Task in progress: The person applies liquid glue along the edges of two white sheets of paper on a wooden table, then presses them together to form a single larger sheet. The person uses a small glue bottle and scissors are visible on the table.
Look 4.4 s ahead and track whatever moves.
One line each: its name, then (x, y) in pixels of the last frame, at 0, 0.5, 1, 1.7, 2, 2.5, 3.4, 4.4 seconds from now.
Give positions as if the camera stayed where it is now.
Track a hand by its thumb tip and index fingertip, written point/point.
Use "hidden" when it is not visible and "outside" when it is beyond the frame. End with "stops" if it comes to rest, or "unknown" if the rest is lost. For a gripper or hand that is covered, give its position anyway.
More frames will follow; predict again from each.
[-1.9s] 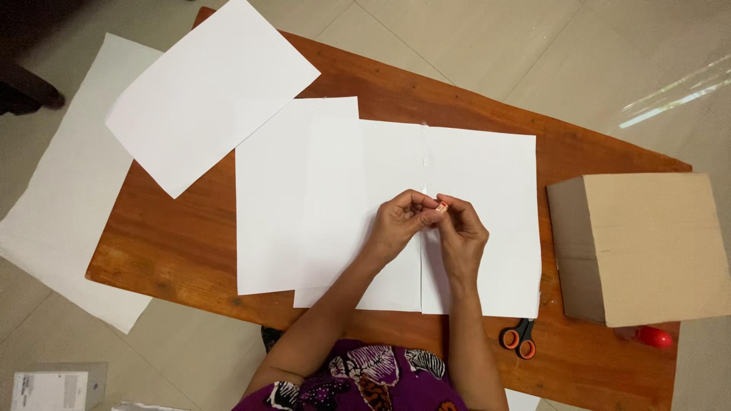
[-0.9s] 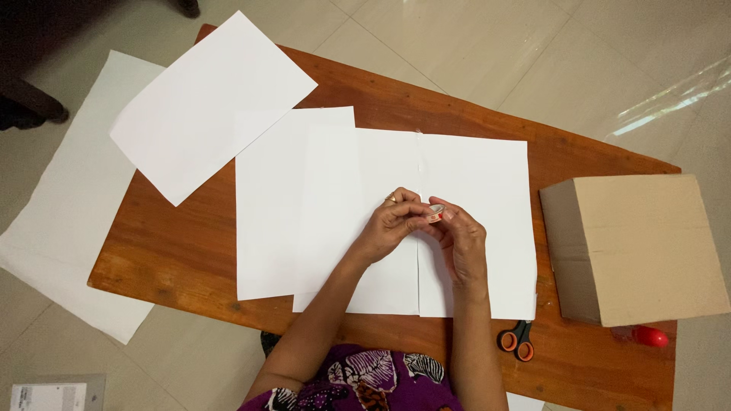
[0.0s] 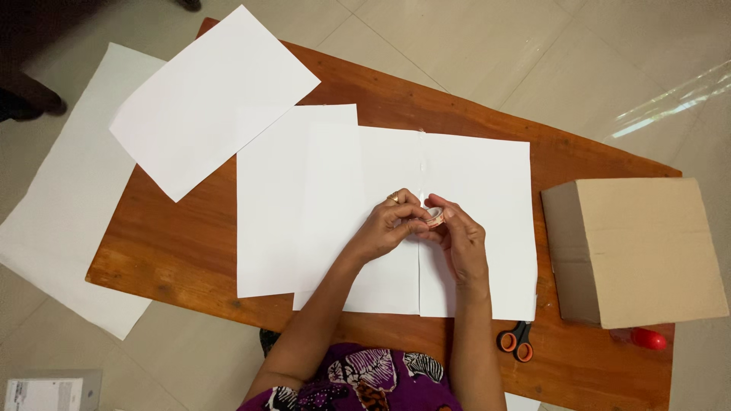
left hand: (428, 226)/(429, 224) (424, 217)/(429, 203) (426, 210)/(433, 198) (420, 204)/(425, 199) (421, 215)/(441, 198) (434, 232)/(438, 203) (422, 208)/(425, 207) (431, 216)/(429, 205)
right hand: (447, 210)/(431, 201) (437, 219)/(430, 215) (434, 225)/(425, 218) (425, 228)/(423, 217) (428, 225)/(424, 220) (458, 209)/(439, 223) (442, 206)/(426, 224) (439, 207)/(427, 223)

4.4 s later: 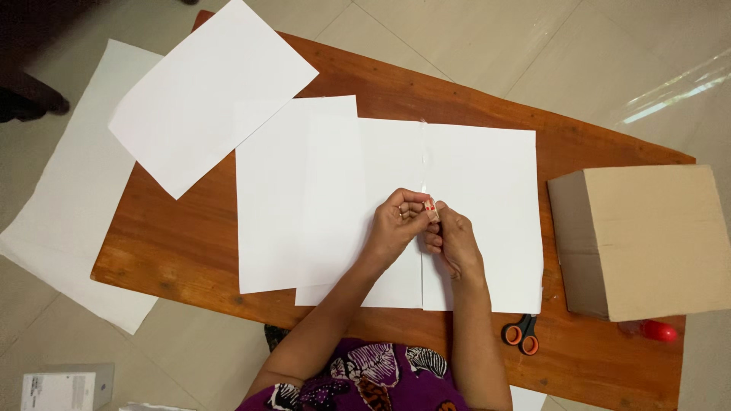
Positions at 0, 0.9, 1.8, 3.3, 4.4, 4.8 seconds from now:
small roll of clear tape: (431, 211) (433, 231) hidden hidden (505, 332) (505, 332)
small clear glue bottle: (632, 326) (632, 326) (632, 326) (591, 319) (455, 237) (454, 233)
red bottle cap: (659, 330) (659, 330) (659, 330) (628, 323) (456, 219) (448, 213)
left hand: (431, 211)/(428, 200) (441, 224)/(446, 205) (580, 319)/(583, 311) (559, 318)/(573, 308) (451, 211)/(461, 203) (456, 218)/(464, 202)
right hand: (440, 202)/(428, 219) (447, 205)/(439, 197) (588, 314)/(585, 307) (598, 312)/(620, 316) (453, 231)/(454, 216) (453, 230)/(471, 204)

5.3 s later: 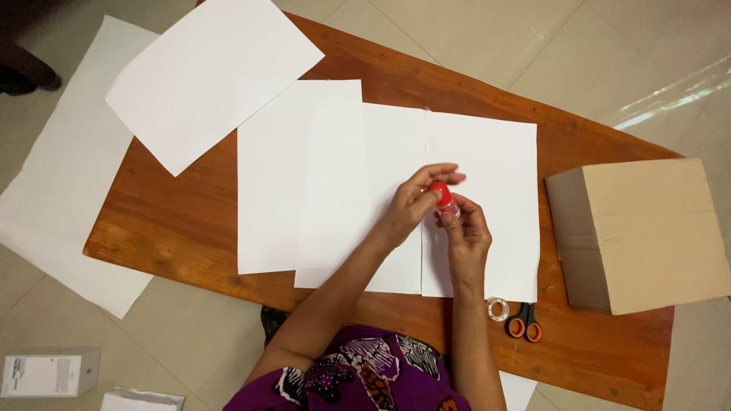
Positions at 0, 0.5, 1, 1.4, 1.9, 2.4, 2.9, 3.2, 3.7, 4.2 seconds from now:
small clear glue bottle: (449, 209) (465, 218) (456, 248) (439, 265) (451, 266) (503, 237) (461, 256) (421, 253) (446, 222) (451, 205)
red bottle cap: (440, 193) (401, 184) (403, 176) (405, 169) (394, 166) stops
left hand: (440, 192)/(452, 172) (412, 186)/(411, 179) (412, 205)/(436, 202) (401, 193)/(412, 194) (408, 210)/(433, 210) (432, 228)/(437, 212) (436, 214)/(430, 212) (436, 211)/(431, 210) (412, 198)/(434, 192) (413, 192)/(432, 184)
right hand: (444, 211)/(450, 197) (471, 218)/(463, 205) (435, 251)/(452, 241) (417, 290)/(438, 256) (441, 279)/(447, 259) (489, 239)/(500, 227) (449, 269)/(450, 246) (415, 264)/(418, 240) (436, 222)/(453, 209) (437, 208)/(447, 202)

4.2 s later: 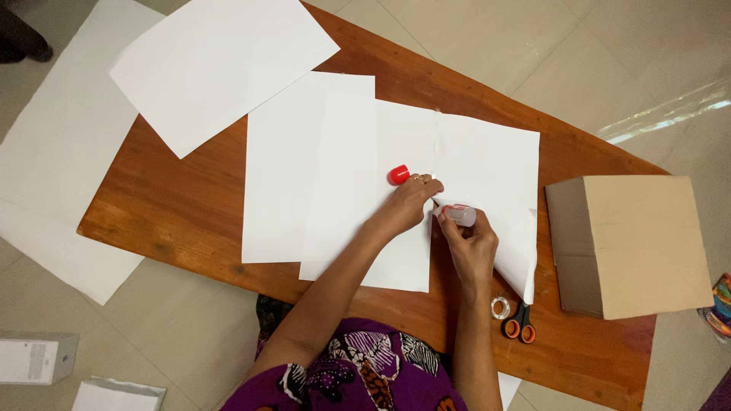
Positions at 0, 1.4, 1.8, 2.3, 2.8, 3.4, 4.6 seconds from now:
small clear glue bottle: (458, 215) (453, 210) (452, 214) (453, 214) (454, 217) (451, 210) (449, 250)
left hand: (418, 198)/(438, 192) (420, 197)/(435, 153) stops
right hand: (444, 216)/(453, 211) (443, 208)/(452, 214) (442, 213)/(451, 219) (443, 212)/(450, 213) (447, 218)/(450, 219) (439, 210)/(448, 210) (440, 252)/(447, 248)

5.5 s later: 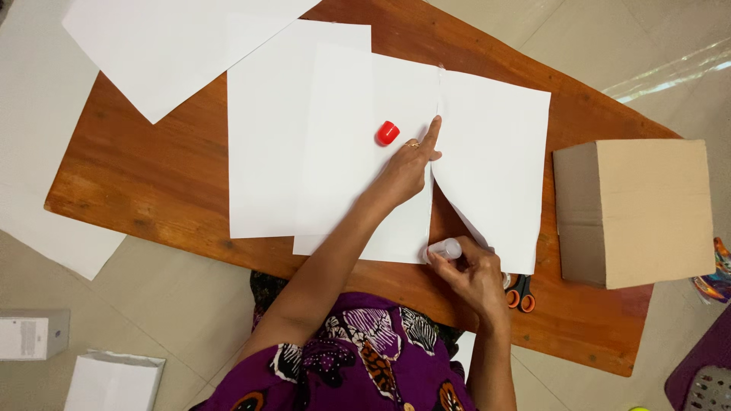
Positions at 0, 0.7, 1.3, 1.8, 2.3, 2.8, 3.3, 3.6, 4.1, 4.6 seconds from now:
small clear glue bottle: (443, 251) (438, 286) (474, 215) (464, 197) (457, 200) (449, 228) (449, 252) (491, 211) (536, 206) (494, 175)
left hand: (415, 163)/(437, 117) (412, 168)/(443, 125) (434, 166)/(438, 125) (427, 163)/(441, 121) (434, 169)/(433, 119) (438, 205)/(440, 122) (437, 223)/(449, 130) (432, 248)/(453, 152) (440, 185)/(437, 160) (437, 200)/(435, 177)
right hand: (431, 254)/(438, 252) (435, 303)/(433, 276) (464, 218)/(471, 202) (458, 198)/(463, 184) (451, 201)/(454, 188) (444, 229)/(445, 218) (445, 254)/(444, 238) (476, 217)/(482, 200) (527, 210)/(546, 205) (472, 174)/(488, 163)

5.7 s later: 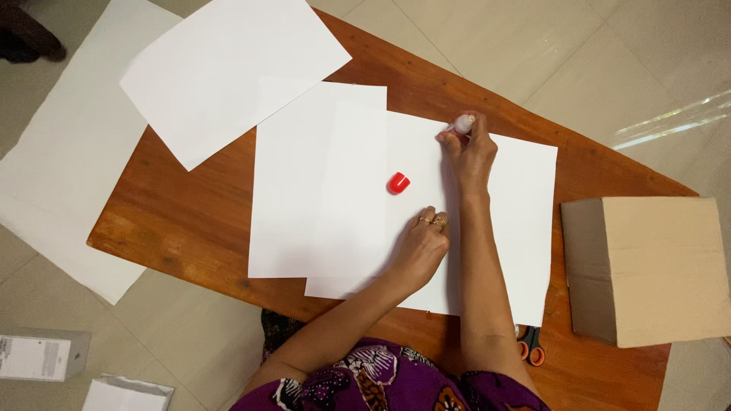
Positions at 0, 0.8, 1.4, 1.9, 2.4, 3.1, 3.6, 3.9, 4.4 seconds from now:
small clear glue bottle: (463, 124) (460, 218) (448, 269) (482, 261) (532, 260) (540, 260) (552, 261) (556, 260) (527, 252)
white sheet of paper: (498, 226) (498, 226) (498, 226) (498, 226) (498, 226) (502, 232) (514, 235) (517, 233) (503, 234)
left hand: (431, 237)/(438, 234) (435, 209)/(444, 193) (442, 246)/(444, 189) (450, 255)/(440, 196) (474, 257)/(476, 227) (462, 238)/(461, 219) (454, 228)/(449, 209) (454, 229)/(450, 210) (433, 158)/(442, 134)
right hand: (443, 132)/(456, 118) (443, 222)/(459, 210) (433, 274)/(447, 258) (465, 262)/(479, 251) (514, 260)/(541, 264) (524, 257)/(547, 263) (539, 265)/(557, 264) (542, 266)/(561, 263) (514, 253)/(535, 250)

